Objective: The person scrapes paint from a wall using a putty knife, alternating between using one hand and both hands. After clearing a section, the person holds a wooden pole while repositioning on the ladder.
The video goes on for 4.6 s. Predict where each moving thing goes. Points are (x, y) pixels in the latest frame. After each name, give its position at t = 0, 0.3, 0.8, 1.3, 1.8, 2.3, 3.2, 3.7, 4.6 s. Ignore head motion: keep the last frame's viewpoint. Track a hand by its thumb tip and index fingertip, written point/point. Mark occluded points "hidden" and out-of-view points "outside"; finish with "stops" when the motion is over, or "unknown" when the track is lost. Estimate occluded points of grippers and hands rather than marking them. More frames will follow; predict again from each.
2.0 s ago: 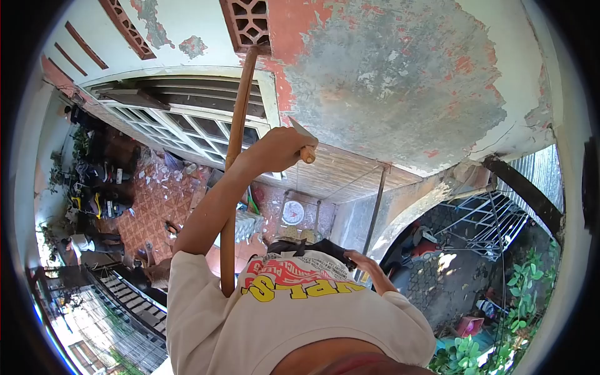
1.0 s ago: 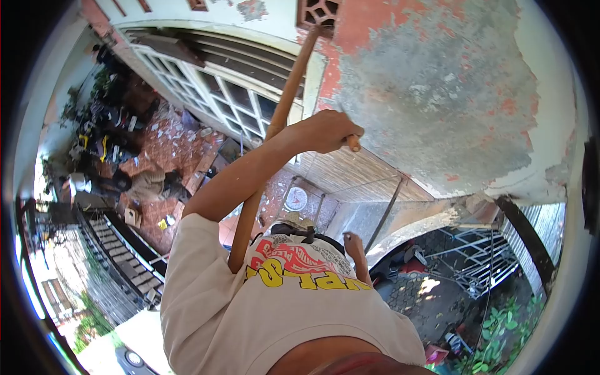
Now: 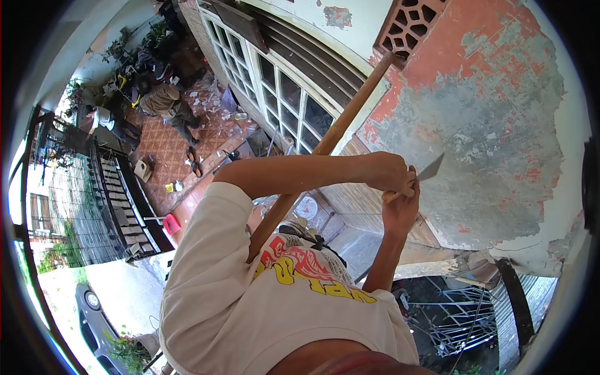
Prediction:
putty knife with wooden handle: (419, 177) (436, 193) (386, 214) (389, 199) (376, 205) (377, 202) (510, 182) (537, 163) (544, 161)
left hand: (394, 189)/(406, 190) (397, 188)/(413, 196) (393, 175)/(407, 176) (392, 169)/(403, 169) (392, 165)/(400, 164) (395, 168)/(399, 164) (404, 169)/(402, 165) (402, 162)/(400, 159) (405, 163)/(403, 160)
right hand: (417, 183)/(411, 167) (432, 196)/(430, 184) (387, 216)/(375, 220) (378, 198)/(379, 210) (366, 208)/(367, 218) (370, 209)/(366, 215) (503, 185)/(520, 188) (527, 160)/(542, 174) (537, 152)/(530, 155)

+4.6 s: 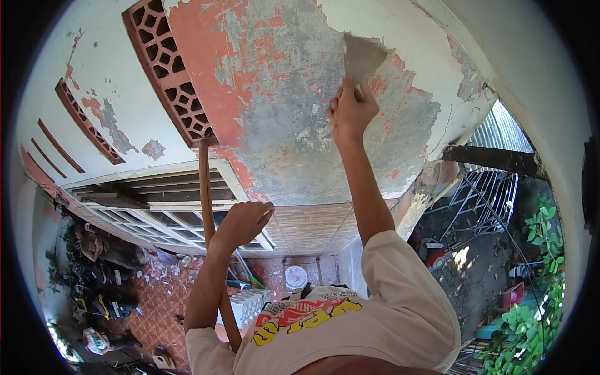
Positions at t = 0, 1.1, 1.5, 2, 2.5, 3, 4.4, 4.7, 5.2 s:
putty knife with wooden handle: (359, 71) (357, 74) (353, 65) (358, 67) (353, 77) (356, 69) (346, 61) (341, 67) (348, 63)
right hand: (345, 75)/(343, 86) (344, 78)/(342, 91) (342, 68)/(340, 82) (348, 71)/(344, 82) (341, 83)/(344, 84) (341, 76)/(344, 81) (331, 69)/(347, 60) (330, 72)/(327, 79) (336, 70)/(334, 77)

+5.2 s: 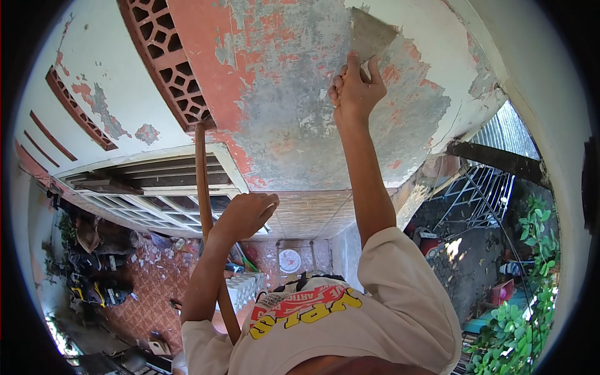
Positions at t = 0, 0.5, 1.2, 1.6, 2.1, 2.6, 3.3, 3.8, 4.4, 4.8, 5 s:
putty knife with wooden handle: (366, 49) (363, 45) (358, 51) (364, 46) (369, 49) (375, 57) (351, 89) (296, 253) (332, 203) (301, 218) (293, 225)
left hand: (274, 208)/(273, 204) (273, 210)/(274, 205) (274, 210)/(274, 206) (275, 208)/(275, 205) (274, 210)/(273, 206) (275, 211)/(275, 207) (278, 212)/(277, 208) (279, 213)/(279, 210) (280, 213)/(279, 208) (292, 212)/(290, 176) (288, 215)/(293, 190)
right hand: (352, 55)/(349, 63) (349, 51)/(345, 55) (343, 55)/(342, 59) (349, 50)/(347, 58) (355, 51)/(352, 60) (357, 59)/(356, 64) (344, 98)/(344, 92) (297, 259)/(300, 255) (332, 218)/(337, 201) (302, 239)/(299, 220) (284, 250)/(292, 223)

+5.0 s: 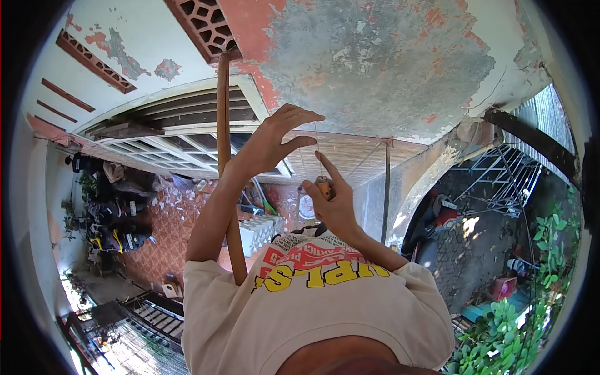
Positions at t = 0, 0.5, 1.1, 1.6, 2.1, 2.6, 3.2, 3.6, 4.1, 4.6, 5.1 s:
putty knife with wooden handle: (319, 157) (318, 161) (372, 20) outside outside outside outside outside outside outside outside
left hand: (314, 145)/(322, 118) (310, 143)/(321, 121) (377, 21)/(372, 32) outside outside outside outside outside outside outside outside
right hand: (306, 184)/(317, 156) (303, 185)/(312, 160) (375, 33)/(368, 46) outside outside outside/(376, 1) outside outside outside outside outside

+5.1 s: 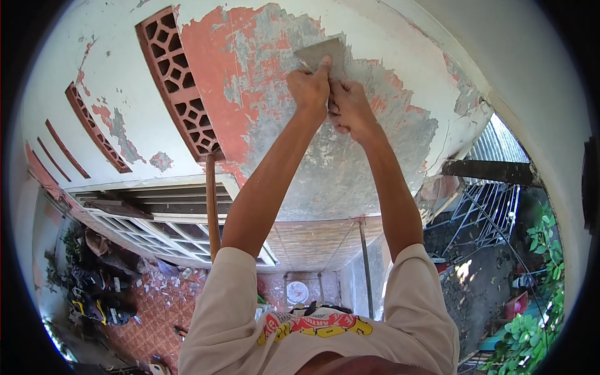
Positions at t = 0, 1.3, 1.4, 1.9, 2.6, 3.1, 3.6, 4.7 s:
putty knife with wooden handle: (325, 68) (342, 71) (339, 66) (334, 75) (337, 104) (337, 81) (333, 89) (340, 70)
left hand: (326, 60)/(324, 79) (342, 60)/(343, 76) (337, 56)/(338, 73) (333, 62)/(329, 80) (339, 97)/(332, 112) (338, 75)/(328, 93) (333, 83)/(323, 98) (340, 67)/(334, 79)
right hand: (329, 75)/(334, 99) (348, 74)/(358, 98) (345, 71)/(355, 95) (339, 83)/(338, 107) (338, 126)/(348, 106) (338, 105)/(345, 85) (333, 109)/(341, 91) (340, 97)/(348, 76)

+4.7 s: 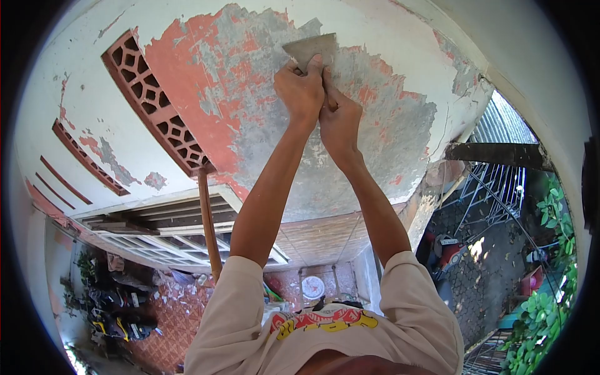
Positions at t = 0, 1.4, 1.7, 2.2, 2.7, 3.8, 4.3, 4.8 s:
putty knife with wooden handle: (318, 64) (309, 62) (310, 58) (313, 75) (319, 53) (311, 53) (307, 52) (304, 80)
left hand: (317, 60)/(312, 74) (308, 57)/(302, 72) (311, 51)/(305, 66) (313, 68)/(310, 89) (316, 48)/(310, 65) (307, 52)/(302, 68) (305, 46)/(304, 60) (299, 67)/(297, 85)
right hand: (322, 94)/(327, 69) (313, 91)/(315, 70) (314, 83)/(314, 65) (321, 98)/(319, 90) (328, 81)/(326, 59) (316, 79)/(314, 58) (314, 77)/(312, 56) (305, 115)/(323, 88)

